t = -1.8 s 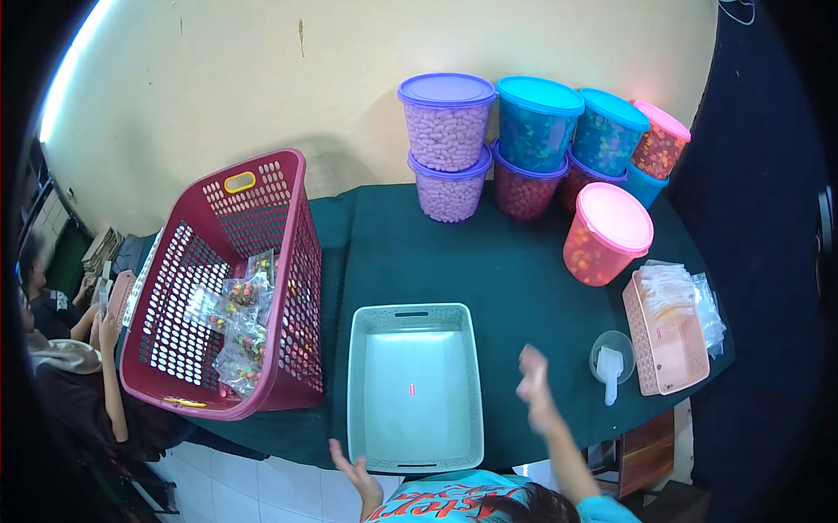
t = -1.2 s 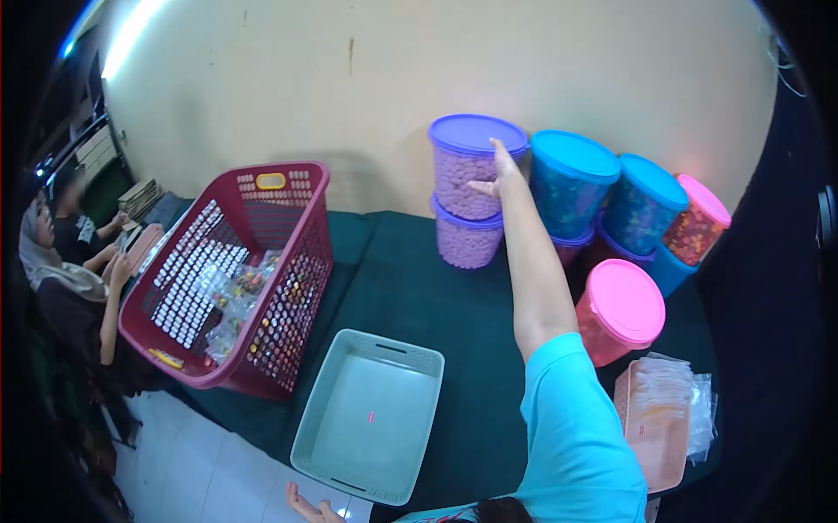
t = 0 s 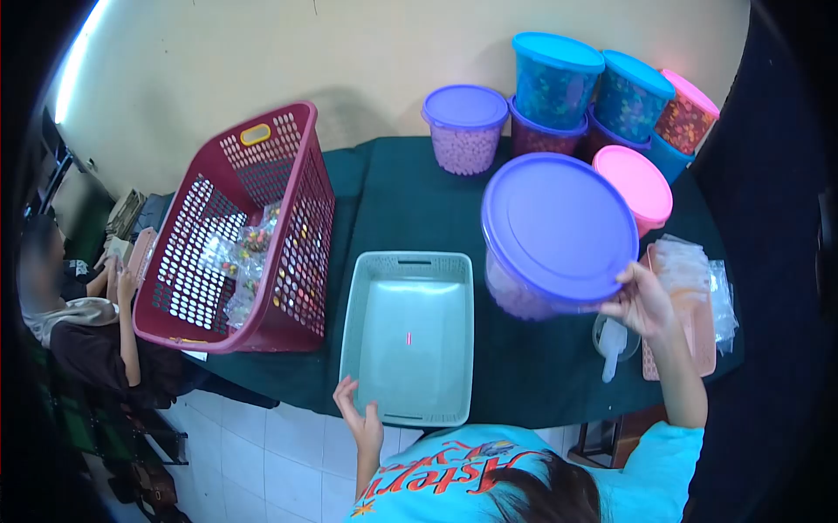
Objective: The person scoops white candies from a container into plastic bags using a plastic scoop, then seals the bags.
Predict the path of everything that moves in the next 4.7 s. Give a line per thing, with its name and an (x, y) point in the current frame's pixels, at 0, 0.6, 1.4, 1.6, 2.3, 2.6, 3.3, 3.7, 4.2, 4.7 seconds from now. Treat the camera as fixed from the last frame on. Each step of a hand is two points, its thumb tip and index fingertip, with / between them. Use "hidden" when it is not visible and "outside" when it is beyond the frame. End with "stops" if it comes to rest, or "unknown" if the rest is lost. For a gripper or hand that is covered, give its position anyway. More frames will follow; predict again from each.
purple tub of white candies: (543, 259) (531, 365) (542, 362) (544, 359) (539, 350) stops
round purple lid: (559, 226) (539, 362) (550, 362) (552, 359) (550, 343) stops
pink lidded tub of colorful candies: (634, 191) (634, 191) (634, 191) (634, 191) (634, 191) (622, 200) (521, 86) (370, 123) (389, 127) (384, 132)
left hand: (371, 404)/(357, 386) (371, 403)/(359, 388) (460, 424)/(458, 411) (497, 421)/(483, 399) (472, 432)/(447, 424) (442, 433)/(418, 424) (315, 376)/(307, 367) (354, 370)/(346, 360) stops
right hand: (621, 271)/(600, 269) (577, 406)/(567, 393) (619, 375)/(606, 359) (627, 357)/(614, 345) (644, 238)/(660, 223) (640, 237)/(660, 208) (584, 118)/(602, 97) (362, 118)/(392, 101) (365, 137)/(390, 120) (360, 139)/(388, 123)

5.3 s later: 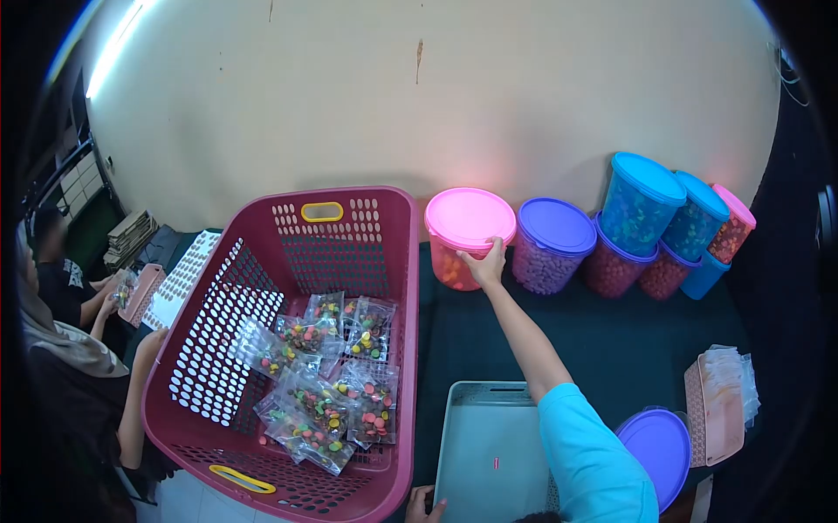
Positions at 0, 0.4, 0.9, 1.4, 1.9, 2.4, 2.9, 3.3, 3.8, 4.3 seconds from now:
purple tub of white candies: (648, 464) (648, 464) (648, 464) (648, 464) (640, 457) (628, 455) (627, 453) stops
round purple lid: (651, 458) (651, 458) (651, 458) (651, 458) (647, 454) (644, 454) (699, 348) (633, 368) stops
left hand: (446, 502)/(433, 486) (448, 501)/(433, 488) (460, 509)/(452, 498) outside/(611, 512) (598, 504)/(604, 503) (579, 476)/(585, 475) (580, 475)/(583, 480) (581, 473)/(582, 481) (585, 477)/(578, 491) (707, 478)/(693, 487)
right hand: (459, 253)/(490, 238) (502, 276)/(503, 242) (701, 468)/(700, 448) (693, 438)/(687, 435) (682, 466)/(682, 463) (651, 500)/(662, 486) (736, 350)/(728, 352) (664, 375)/(652, 376) (705, 400)/(707, 391) (762, 392)/(765, 387)

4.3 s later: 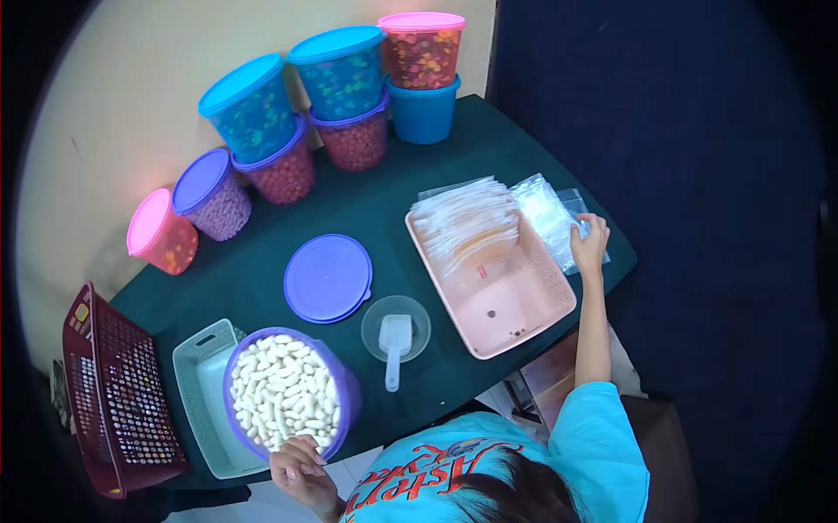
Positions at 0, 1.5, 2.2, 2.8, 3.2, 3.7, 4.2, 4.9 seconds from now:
small stack of clear plastic bags: (550, 220) (554, 221) (504, 299) stops
clear zip bag: hidden hidden hidden (486, 283) (442, 335) (350, 465) (250, 492) (189, 464)
left hand: (287, 468)/(301, 470) (395, 383)/(398, 394) (399, 399)/(404, 407) (390, 423)/(396, 428) (384, 410)/(404, 354) (288, 491)/(326, 395) (198, 473)/(237, 416) (149, 448)/(162, 409)
right hand: (575, 227)/(580, 218) (555, 224)/(553, 216) (506, 287)/(489, 287) (502, 258)/(497, 253) (480, 316)/(469, 315) (384, 419)/(378, 404) (242, 463)/(226, 463) (259, 499)/(235, 495)

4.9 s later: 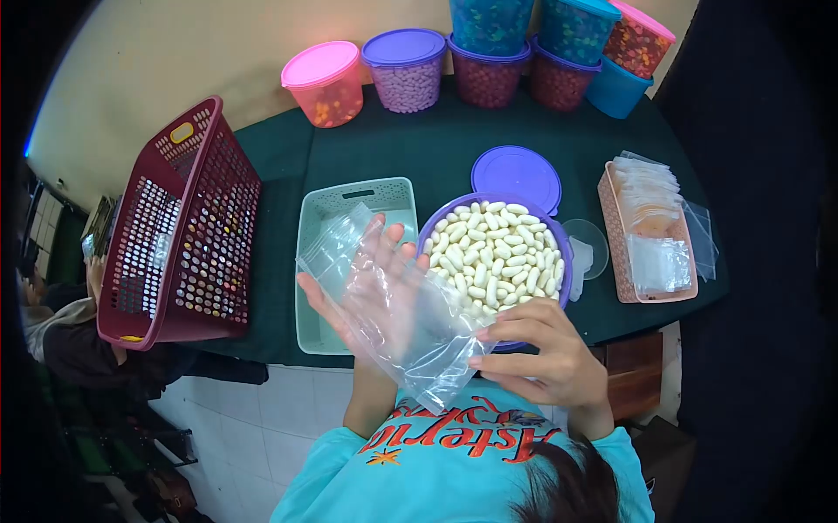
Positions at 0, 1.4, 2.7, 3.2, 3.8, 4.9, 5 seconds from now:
clear zip bag: (393, 309) (485, 379) (361, 318) (373, 322) (406, 346) (404, 346) (397, 336)
translucent plastic scoop: (580, 263) (580, 259) (612, 245) (602, 283) (579, 275) (550, 279) (548, 281)
left hand: (290, 279)/(377, 221) (394, 408)/(456, 319) (283, 291)/(367, 264) (304, 293)/(382, 270) (328, 334)/(397, 290) (332, 326)/(390, 286) (331, 312)/(393, 279)
right hand: (497, 370)/(480, 360) (584, 290)/(585, 267) (630, 269)/(635, 262) (647, 264)/(634, 270) (588, 247)/(595, 263) (582, 262)/(572, 272) (582, 264)/(570, 274)

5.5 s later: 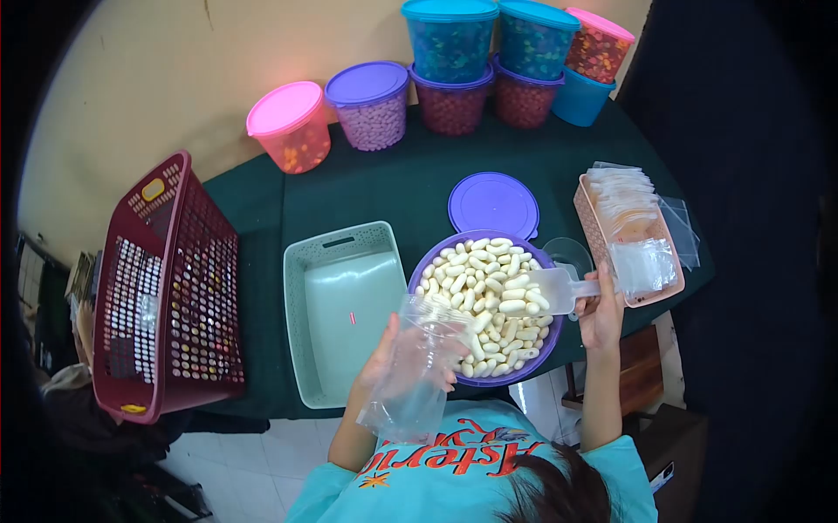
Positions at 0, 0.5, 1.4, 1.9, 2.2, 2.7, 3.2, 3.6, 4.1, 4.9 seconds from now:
clear zip bag: (415, 369) (453, 372) (525, 365) (408, 381) (412, 363) (412, 349) (450, 354) (493, 363) (486, 368) (436, 347)
translucent plastic scoop: (550, 290) (529, 249) (540, 255) (551, 229) (545, 235) (540, 268) (542, 252) (527, 228) (538, 225) (564, 279)
left hand: (378, 308)/(454, 323) (431, 297)/(509, 319) (465, 332)/(537, 298) (333, 362)/(406, 324) (345, 328)/(422, 305) (352, 304)/(427, 293) (395, 306)/(473, 300) (449, 313)/(518, 305) (425, 342)/(487, 312) (370, 315)/(436, 292)
right hand: (608, 263)/(591, 277) (559, 171)/(546, 207) (513, 153)/(524, 209) (559, 190)/(560, 212) (551, 187)/(550, 214) (570, 220)/(555, 247) (581, 199)/(568, 221) (551, 141)/(542, 177) (569, 121)/(555, 167) (552, 266)/(567, 276)

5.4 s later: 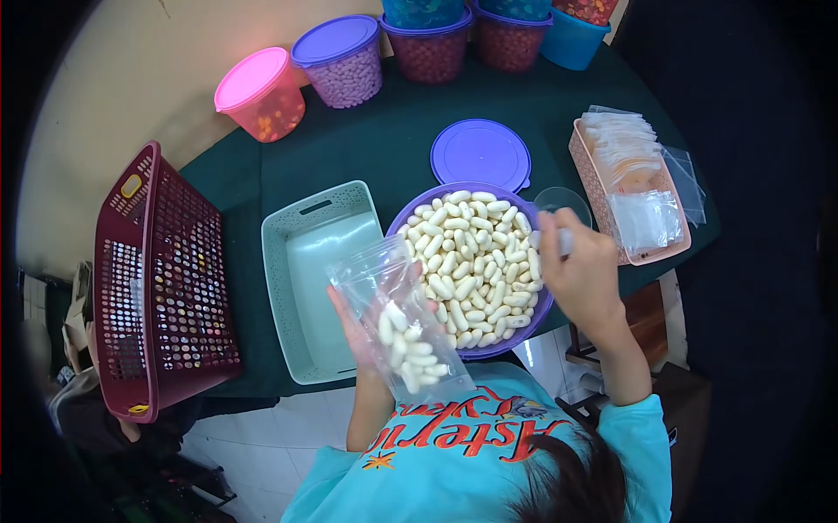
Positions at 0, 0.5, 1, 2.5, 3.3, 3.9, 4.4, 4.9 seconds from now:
clear zip bag: (399, 324) (418, 326) (424, 338) (467, 324) (477, 316) (492, 324) (478, 337) (406, 377)
translucent plastic scoop: (550, 242) (532, 264) (527, 244) (515, 167) (527, 228) stops
left hand: (319, 296)/(386, 256) (335, 301)/(424, 267) (338, 326)/(410, 282) (451, 319)/(470, 280) (432, 293)/(453, 273) (441, 296)/(452, 279) (450, 314)/(452, 300) (396, 362)/(397, 347)
right hand: (538, 226)/(551, 240) (582, 240)/(560, 254) (575, 202)/(559, 221) (545, 39)/(532, 97) (535, 262)/(520, 252) (502, 271)/(492, 270) (489, 289)/(483, 289) (410, 353)/(407, 342)

